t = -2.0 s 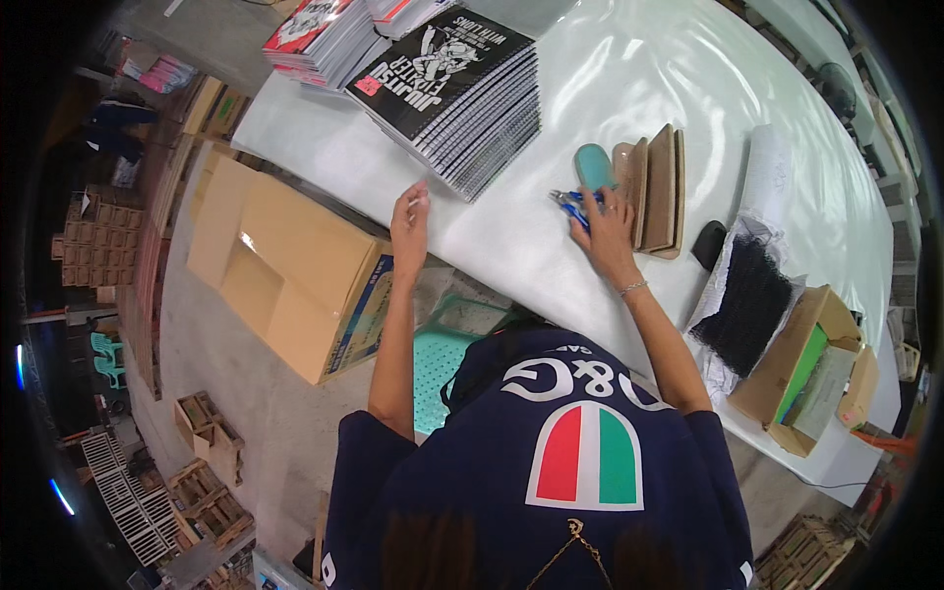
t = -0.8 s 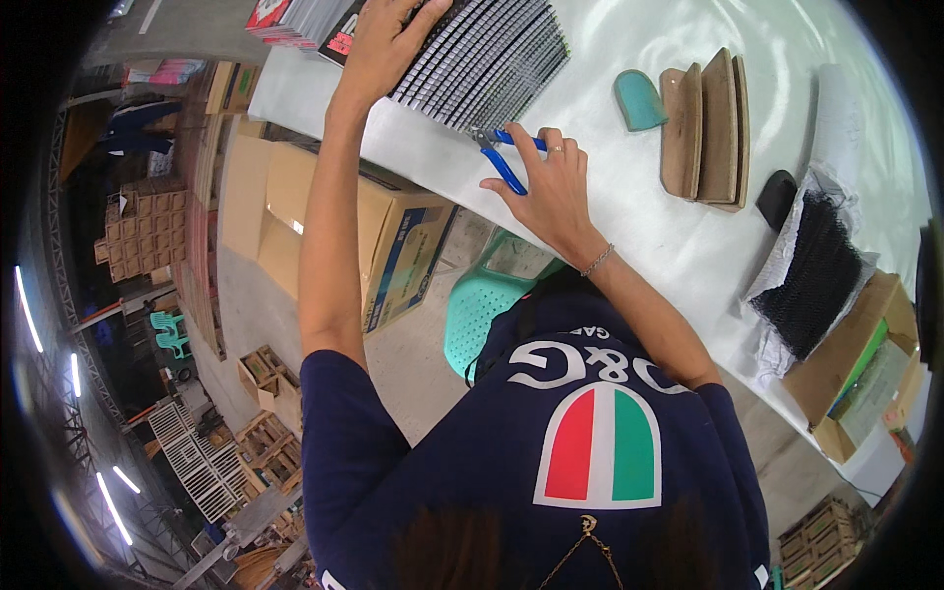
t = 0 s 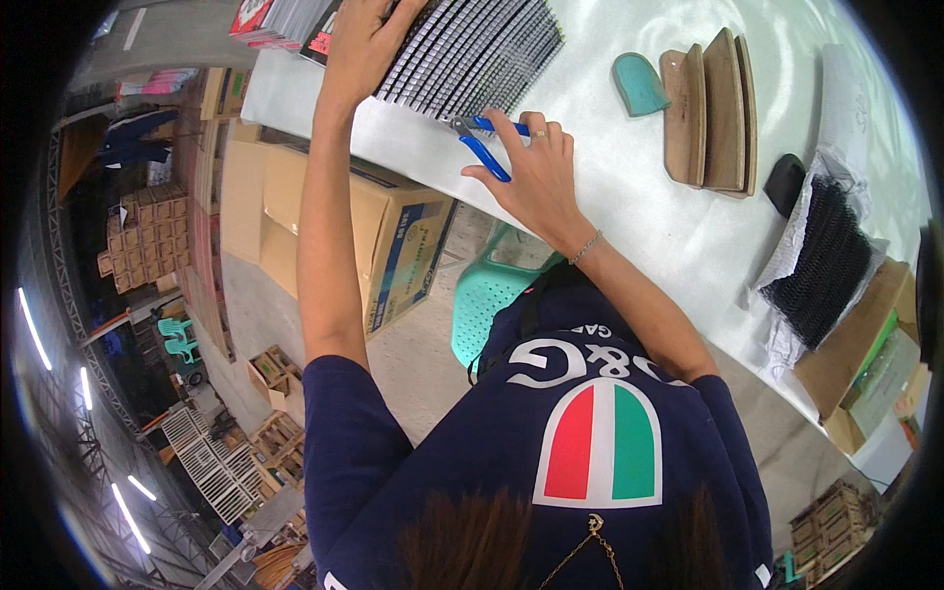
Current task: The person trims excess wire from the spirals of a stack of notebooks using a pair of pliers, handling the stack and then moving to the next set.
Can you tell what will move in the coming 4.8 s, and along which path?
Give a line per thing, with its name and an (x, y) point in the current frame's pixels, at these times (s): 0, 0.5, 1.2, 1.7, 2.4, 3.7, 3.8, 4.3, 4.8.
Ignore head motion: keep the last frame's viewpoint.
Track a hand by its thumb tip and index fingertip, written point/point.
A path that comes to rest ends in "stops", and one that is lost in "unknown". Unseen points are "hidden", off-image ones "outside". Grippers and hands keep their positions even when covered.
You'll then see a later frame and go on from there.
blue-handled cutting pliers: (481, 140) (479, 144) (489, 139) (491, 143) (493, 138) (501, 144) (498, 144) (487, 148) (494, 144)
right hand: (464, 174)/(488, 116) (455, 166)/(476, 164) (474, 166)/(497, 118) (467, 169)/(490, 138) (475, 165)/(497, 123) (479, 168)/(507, 129) (480, 168)/(506, 128) (469, 167)/(488, 156) (474, 163)/(499, 127)

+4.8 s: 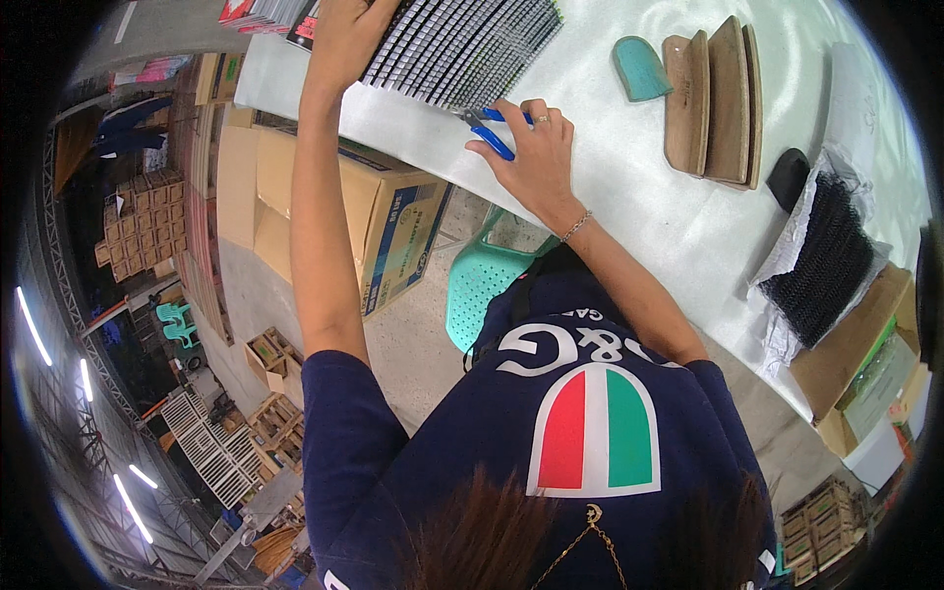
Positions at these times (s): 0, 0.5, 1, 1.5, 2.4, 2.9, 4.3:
blue-handled cutting pliers: (488, 127) (488, 126) (484, 132) (491, 128) (506, 125) (497, 125) (513, 127)
right hand: (468, 147)/(494, 109) (468, 146)/(492, 108) (460, 144)/(476, 149) (466, 143)/(494, 110) (481, 142)/(508, 106) (474, 140)/(501, 110) (492, 140)/(519, 112)

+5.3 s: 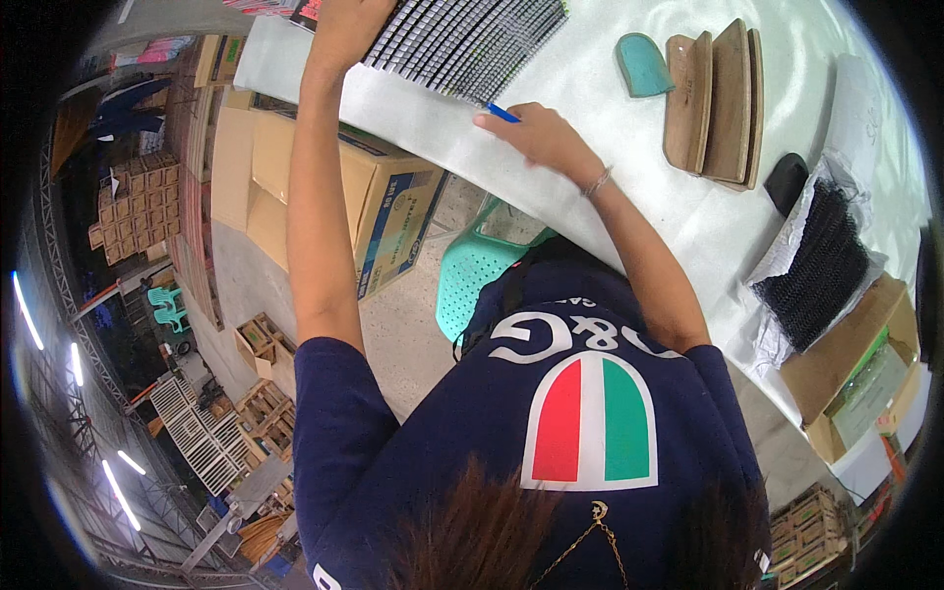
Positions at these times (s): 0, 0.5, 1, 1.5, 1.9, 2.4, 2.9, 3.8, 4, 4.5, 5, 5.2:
blue-handled cutting pliers: (500, 112) (503, 116) (504, 116) (509, 114) (506, 116) (518, 125) (511, 115) (508, 114) (500, 113) (514, 116) (504, 115) (493, 112)
right hand: (477, 122)/(507, 141) (484, 126)/(511, 101) (486, 125)/(512, 103) (489, 125)/(524, 110) (489, 124)/(518, 103) (482, 120)/(515, 139) (493, 126)/(521, 106) (496, 124)/(520, 103) (488, 125)/(523, 118) (504, 126)/(531, 106) (495, 126)/(524, 109) (477, 113)/(516, 134)

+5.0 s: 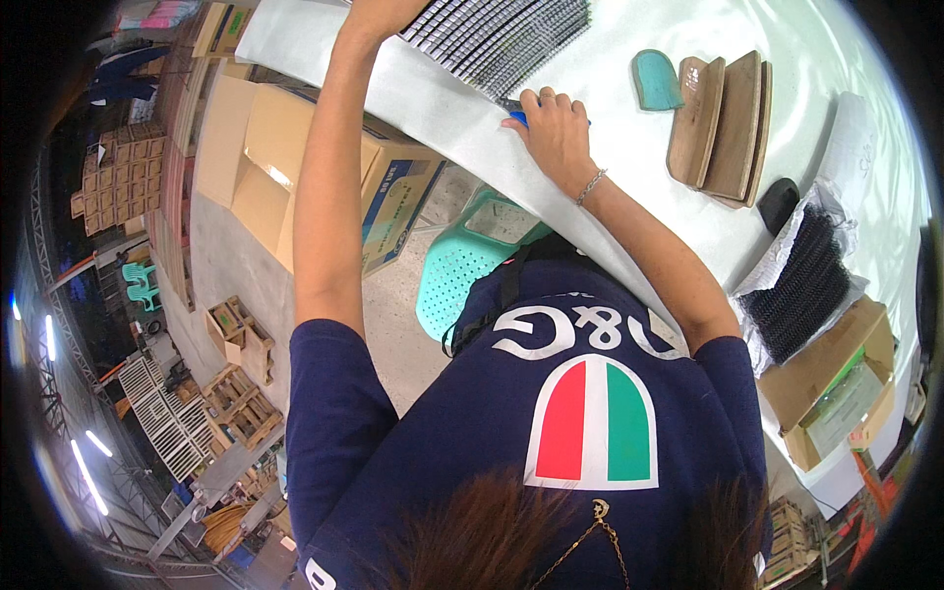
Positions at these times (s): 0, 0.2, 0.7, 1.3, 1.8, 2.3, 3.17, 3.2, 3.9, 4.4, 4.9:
blue-handled cutting pliers: (518, 112) (509, 108) (520, 114) (507, 110) (586, 105) (668, 135) stops
stack of black spiral notebooks: (487, 34) (486, 33) (492, 32) (493, 20) (492, 3) outside outside outside outside (477, 11) (471, 13)
left hand: outside outside outside outside outside (381, 96)/(389, 84) (521, 108)/(472, 98) (521, 107)/(472, 97) (443, 77)/(425, 73) (424, 26)/(425, 25) (409, 14)/(415, 12)
right hand: (502, 123)/(532, 109) (486, 107)/(522, 133) (509, 130)/(535, 108) (490, 124)/(526, 128) (563, 111)/(597, 108) (647, 73)/(654, 62) outside outside outside/(609, 19) (576, 107)/(549, 115) (507, 137)/(503, 113)

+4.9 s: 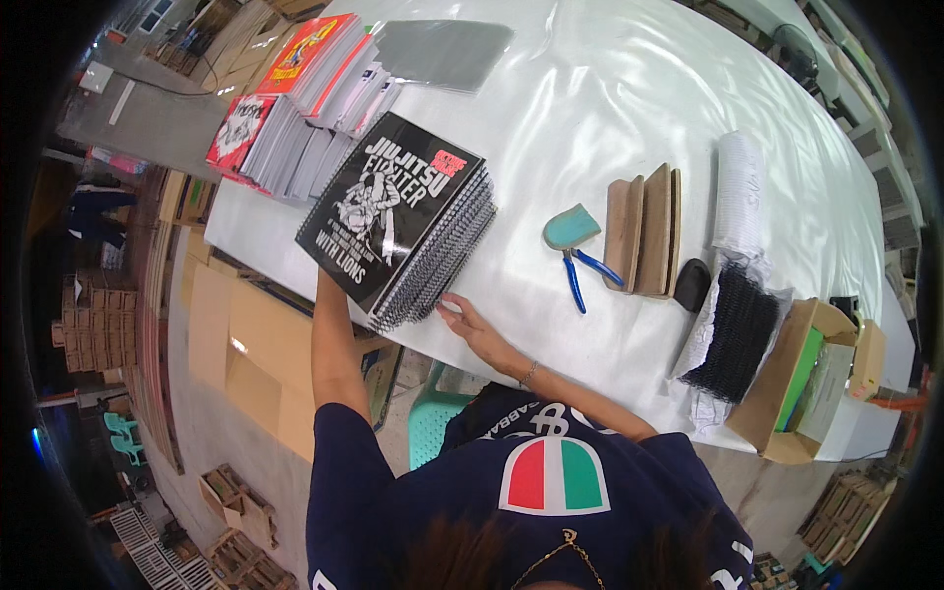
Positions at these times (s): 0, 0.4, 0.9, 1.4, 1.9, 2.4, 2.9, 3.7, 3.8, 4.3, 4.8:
blue-handled cutting pliers: (581, 268) (575, 263) (549, 280) (437, 304) (423, 306) (422, 298) (430, 293) stops
stack of black spiral notebooks: (398, 218) (399, 215) (389, 251) stops
left hand: (349, 211)/(353, 206) (344, 286)/(350, 275) (365, 317)/(353, 295) (375, 302)/(364, 284) (378, 300)/(364, 280) (379, 297)/(368, 280) (373, 302)/(367, 283) (376, 303)/(374, 284) (371, 304)/(372, 284) (374, 305)/(367, 281) (374, 303)/(377, 285)
right hand: (449, 318)/(442, 296) (562, 285)/(585, 249) (553, 268)/(536, 270) (442, 329)/(436, 283) (422, 323)/(421, 285) (420, 315)/(434, 286) (430, 313)/(442, 283) (424, 313)/(436, 284) stops

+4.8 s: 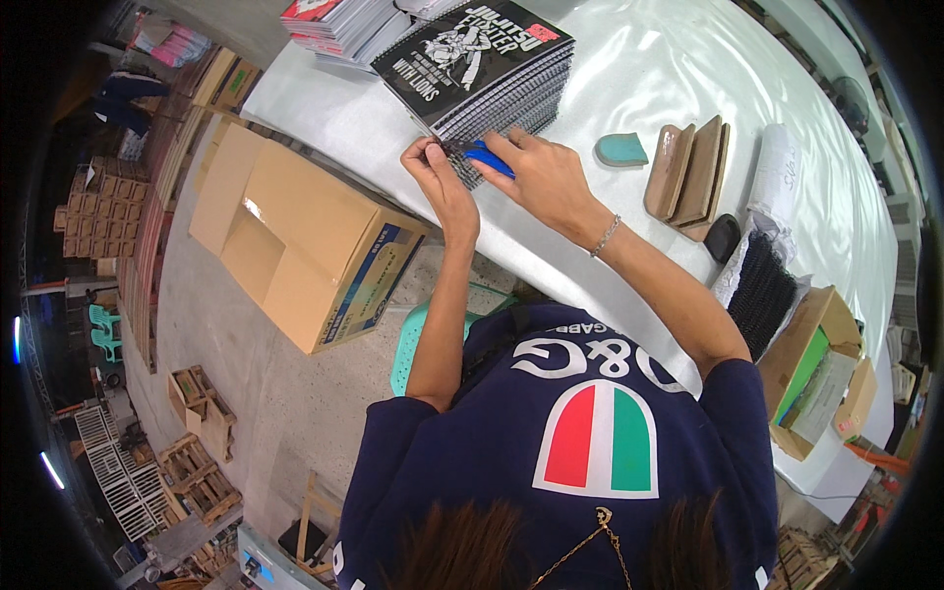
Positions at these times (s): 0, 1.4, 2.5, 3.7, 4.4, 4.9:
blue-handled cutting pliers: (484, 155) (493, 164) (497, 161) (494, 167) stops
left hand: (427, 148)/(430, 139) (426, 153)/(423, 137) (446, 157)/(438, 147) (445, 158)/(436, 147) (438, 160)/(433, 149) (446, 162)/(444, 156)

